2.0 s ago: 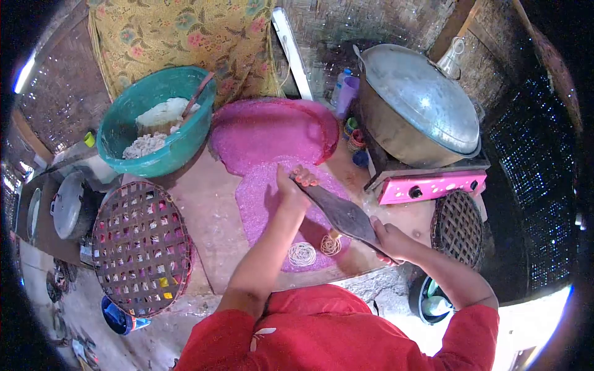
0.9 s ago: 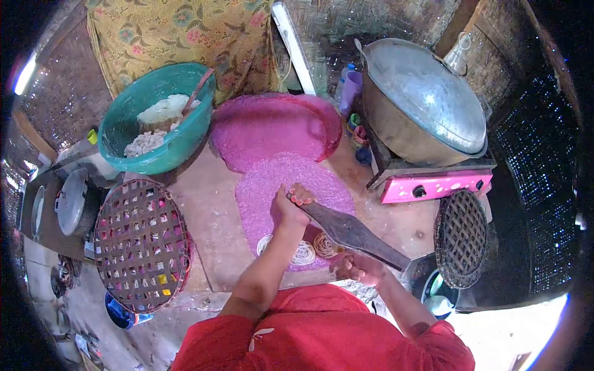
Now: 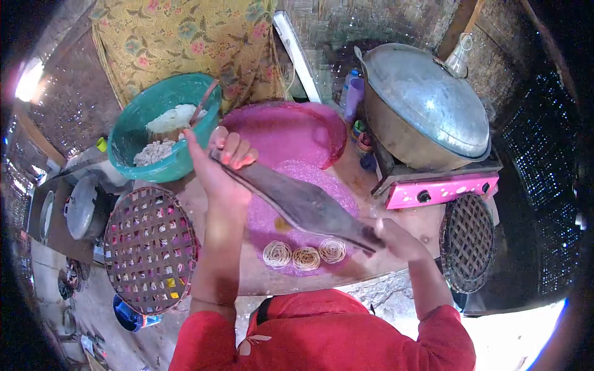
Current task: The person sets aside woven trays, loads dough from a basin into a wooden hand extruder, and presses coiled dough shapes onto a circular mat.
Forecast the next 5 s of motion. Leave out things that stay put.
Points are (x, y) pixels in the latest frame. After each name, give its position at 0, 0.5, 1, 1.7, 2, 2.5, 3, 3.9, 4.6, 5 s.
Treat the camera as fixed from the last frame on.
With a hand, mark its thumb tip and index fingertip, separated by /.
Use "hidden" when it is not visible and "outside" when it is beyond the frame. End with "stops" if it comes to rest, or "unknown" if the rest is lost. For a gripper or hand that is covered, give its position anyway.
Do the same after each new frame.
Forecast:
wooden extruder handle with brass cylinder: (299, 211) (282, 270) (190, 224) (70, 125) (105, 115) (136, 110) (140, 110) (135, 108) (148, 99) (141, 81)
wooden extruder handle with white plunger: (307, 204) (260, 262) (133, 204) (99, 112) (116, 105) (121, 101) (115, 108) (107, 121) (118, 126) (116, 136)
long-handled spoon: (200, 106) (200, 106) (200, 106) (197, 105) (198, 121) (199, 118) (199, 114) (199, 123) (166, 62) (144, 62)
left hand: (193, 131)/(225, 147) (294, 280)/(296, 279) (213, 252)/(219, 231) (81, 110)/(79, 109) (116, 104)/(103, 101) (133, 101)/(127, 103) (136, 104)/(131, 102) (139, 108)/(128, 102) (153, 95)/(143, 89) (148, 82)/(143, 76)
right hand: (364, 233)/(352, 223) (302, 211)/(294, 225) (135, 224)/(106, 191) (166, 106)/(173, 101) (193, 112)/(197, 109) (192, 114)/(195, 110) (196, 115)/(196, 113) (197, 125)/(201, 121) (160, 60)/(176, 57) (155, 68)/(143, 60)

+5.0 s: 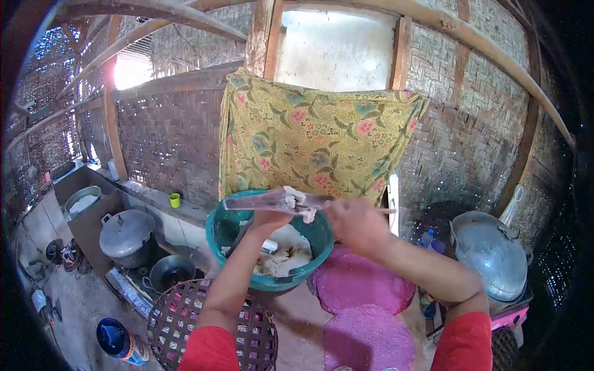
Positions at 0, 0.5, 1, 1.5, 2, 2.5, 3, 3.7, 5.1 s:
wooden extruder handle with brass cylinder: (289, 201) (270, 179) (282, 185) (294, 189) (131, 195) (125, 297) (320, 299) (233, 350) outside
wooden extruder handle with white plunger: (243, 236) hidden hidden hidden (202, 212) (228, 327) (336, 355) (342, 326) (425, 363)
long-handled spoon: (334, 208) (299, 203) (316, 207) (332, 205) (294, 234) stops
small scrap of white dough: (308, 215) (322, 308) (322, 308) (322, 308) (319, 306) hidden hidden hidden hidden
left hand: (297, 207)/(291, 197) (283, 182)/(274, 175) (289, 182)/(285, 175) (304, 195)/(297, 178) (157, 192)/(152, 178) (135, 293)/(138, 293) (312, 304)/(312, 297) (256, 355)/(246, 342) outside
right hand: (344, 220)/(333, 206) (326, 224)/(317, 201) (341, 223)/(330, 213) (365, 222)/(358, 211) (317, 303)/(319, 300) (315, 288)/(317, 276) (340, 337)/(325, 347) (352, 322)/(337, 329) outside/(417, 350)

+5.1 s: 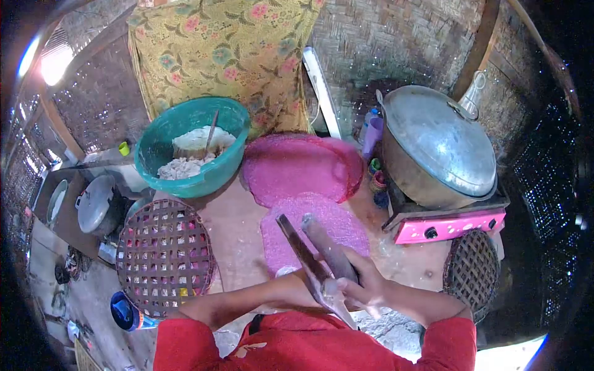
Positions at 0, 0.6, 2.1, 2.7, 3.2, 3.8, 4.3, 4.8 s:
wooden extruder handle with brass cylinder: (324, 286) (359, 240) (382, 238) (385, 237) (383, 231) (344, 245) (341, 240) (345, 244)
wooden extruder handle with white plunger: (341, 265) (379, 215) (388, 232) (393, 231) (391, 226) (348, 236) (345, 232) (350, 238)
left hand: (344, 305)/(349, 291) (298, 152)/(338, 154) (336, 181)/(352, 189) (372, 236)/(374, 245) (351, 253)/(352, 236) (286, 190)/(303, 197) (281, 193)/(294, 197) (288, 194)/(300, 201)
right hand: (336, 284)/(328, 246) (413, 231)/(381, 264) (409, 245)/(405, 265) (412, 248)/(403, 261) (409, 247)/(398, 250) (372, 239)/(369, 263) (369, 238)/(375, 262) (373, 245)/(375, 265)

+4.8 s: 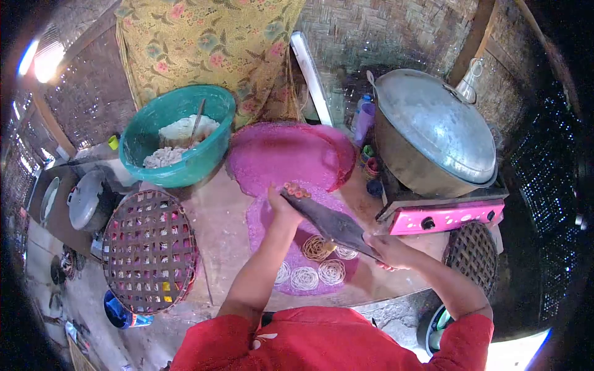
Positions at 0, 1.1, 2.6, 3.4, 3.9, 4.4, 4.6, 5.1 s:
wooden extruder handle with brass cylinder: (334, 234) (343, 221) (295, 237) (303, 219) (301, 218) (301, 222) (305, 218) (308, 209)
wooden extruder handle with white plunger: (340, 227) (352, 214) (296, 229) (307, 210) (305, 209) (306, 214) (309, 207) (306, 190)
left hand: (273, 180)/(285, 188) (323, 235)/(315, 237) (218, 188)/(231, 198) (293, 215)/(300, 219) (286, 217)/(296, 227) (282, 259)/(273, 237) (284, 257)/(272, 237) (282, 266)/(272, 247)
right hand: (365, 235)/(368, 257) (378, 231)/(376, 251) (321, 228)/(335, 250) (336, 218)/(342, 229) (330, 216)/(338, 231) (335, 224)/(338, 235) (341, 226)/(340, 229) (348, 212)/(350, 230)

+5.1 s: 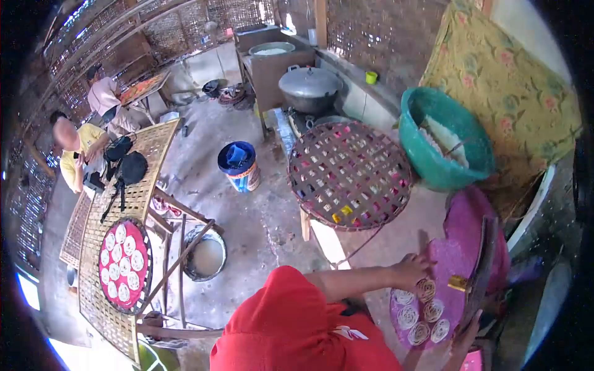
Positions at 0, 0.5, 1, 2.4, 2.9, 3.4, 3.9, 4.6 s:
wooden extruder handle with brass cylinder: (471, 285) (456, 290) (437, 292) (411, 42) (440, 85) (434, 85) (438, 87) (481, 89)
wooden extruder handle with white plunger: (484, 274) (472, 283) (444, 289) (441, 64) hidden hidden hidden hidden
long-handled spoon: (454, 148) (454, 148) (454, 148) (453, 154) (458, 171) (440, 149) (464, 148) (507, 149)
left hand: (418, 296)/(427, 278) (438, 283)/(445, 263) (439, 311)/(448, 299) (429, 49)/(427, 43) (449, 86)/(442, 77) (446, 88)/(443, 84) (448, 94)/(444, 82) (485, 96)/(487, 83)
right hand: (481, 313)/(468, 324) (468, 320)/(458, 318) (466, 302)/(460, 302) (466, 117)/(461, 120) (469, 146)/(469, 145) (451, 129)/(450, 130) (443, 145)/(444, 146) (521, 117)/(512, 121)

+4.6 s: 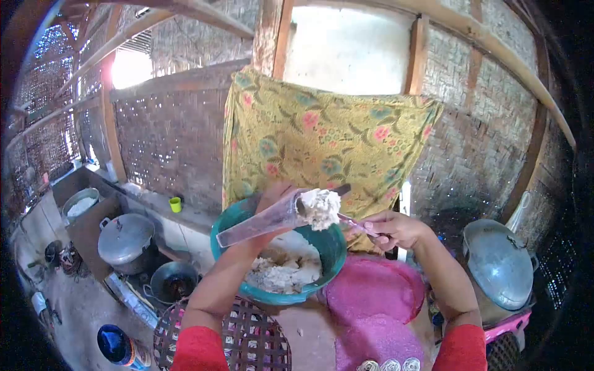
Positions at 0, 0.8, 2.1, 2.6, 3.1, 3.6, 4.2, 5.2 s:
wooden extruder handle with brass cylinder: (297, 209) (272, 194) (189, 202) (198, 209) (218, 223) (285, 222) (264, 196) (188, 191)
wooden extruder handle with white plunger: hidden (195, 242) hidden hidden hidden (210, 254) (199, 239) (165, 328)
long-handled spoon: (351, 223) (324, 195) hidden hidden (289, 257) (301, 236) (320, 205) (313, 271)
left hand: (304, 214)/(301, 196) (271, 204)/(269, 192) (204, 205)/(193, 193) (206, 214)/(191, 199) (217, 228)/(207, 213) (282, 227)/(279, 211) (265, 205)/(264, 189) (189, 209)/(179, 188)
right hand: (367, 224)/(353, 228) (346, 204)/(336, 191) (262, 261)/(263, 261) (245, 277)/(256, 273) (299, 262)/(293, 262) (320, 232)/(312, 215) (329, 219)/(319, 207) (325, 281)/(322, 275)

